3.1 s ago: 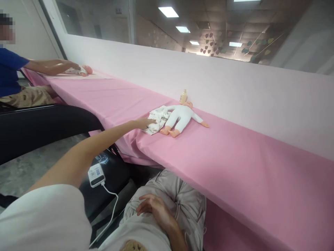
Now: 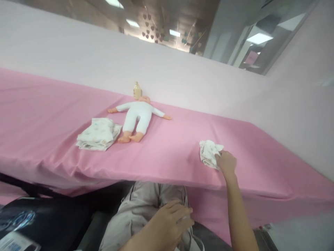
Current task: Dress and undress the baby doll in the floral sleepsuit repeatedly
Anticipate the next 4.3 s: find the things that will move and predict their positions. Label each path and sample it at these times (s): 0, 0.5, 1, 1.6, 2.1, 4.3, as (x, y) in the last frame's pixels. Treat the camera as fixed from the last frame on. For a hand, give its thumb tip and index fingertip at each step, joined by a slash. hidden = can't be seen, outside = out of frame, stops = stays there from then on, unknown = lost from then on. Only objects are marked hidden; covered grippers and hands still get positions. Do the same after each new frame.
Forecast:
floral sleepsuit top: (211, 150) (179, 112) (161, 120) (163, 120) (163, 116) (171, 138)
floral sleepsuit pants: (208, 161) (211, 153) stops
left hand: (185, 231)/(196, 226) (174, 104)/(172, 89) (162, 100)/(167, 99) (162, 104)/(162, 107) (159, 104)/(160, 104) (157, 114)/(156, 117)
right hand: (216, 153)/(218, 153) (189, 104)/(190, 100) (166, 102)/(165, 103) (165, 106)/(167, 106) (164, 107)/(164, 104) (192, 124)/(193, 127)

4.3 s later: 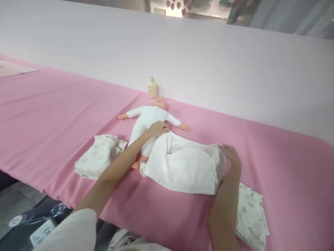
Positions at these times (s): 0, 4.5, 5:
baby doll with white cloth body: (150, 119) (196, 149) (194, 151)
floral sleepsuit top: (185, 164) (167, 150) (167, 150)
left hand: (170, 130)/(169, 131) (188, 150)/(186, 149) (181, 148)/(182, 146)

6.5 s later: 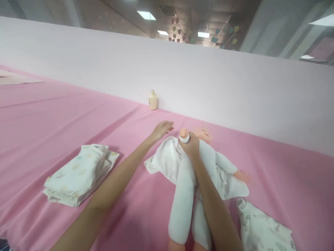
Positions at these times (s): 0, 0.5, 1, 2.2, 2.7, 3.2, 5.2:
baby doll with white cloth body: (201, 160) (197, 164) hidden (206, 180) (196, 178) (205, 200) (188, 170)
floral sleepsuit top: (167, 159) (162, 159) (167, 174) (179, 185) (196, 193) (204, 239) hidden
left hand: (174, 127)/(174, 125) (167, 135)/(172, 123) (184, 147)/(190, 139) (180, 145)/(176, 145) (196, 141)/(194, 142) (201, 161)/(200, 149) (210, 161)/(209, 150)
right hand: (180, 139)/(184, 138) (177, 145)/(175, 139) unknown

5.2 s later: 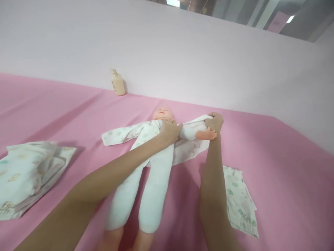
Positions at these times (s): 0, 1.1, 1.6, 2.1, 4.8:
floral sleepsuit top: hidden (184, 145) (158, 147) (159, 145) (130, 141)
left hand: (180, 136)/(180, 127) (187, 124)/(190, 129) (165, 121)/(168, 118) (156, 126)/(156, 122) (146, 166)/(138, 151)

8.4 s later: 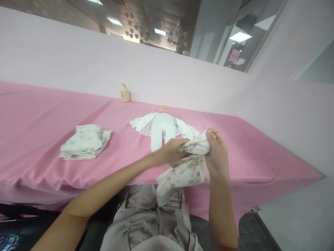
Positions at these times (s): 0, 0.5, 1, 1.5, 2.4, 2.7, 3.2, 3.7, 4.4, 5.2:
floral sleepsuit pants: (185, 166) (178, 137) (170, 154) (170, 151) (170, 146) (165, 147) (161, 149) (165, 140) (163, 143) (164, 145)
left hand: (192, 153)/(193, 149) (158, 105)/(158, 102) (162, 136)/(163, 130) (165, 129)/(165, 132) (164, 132)/(167, 132) (159, 129)/(163, 128) (158, 133)/(161, 132) unknown
right hand: (206, 131)/(206, 133) (202, 103)/(202, 102) (162, 134)/(163, 129) (168, 130)/(169, 129) (173, 125)/(169, 126) (169, 128)/(169, 124) (168, 134)/(165, 133) (170, 128)/(169, 134) (166, 129)/(164, 128) (162, 140)/(160, 133)

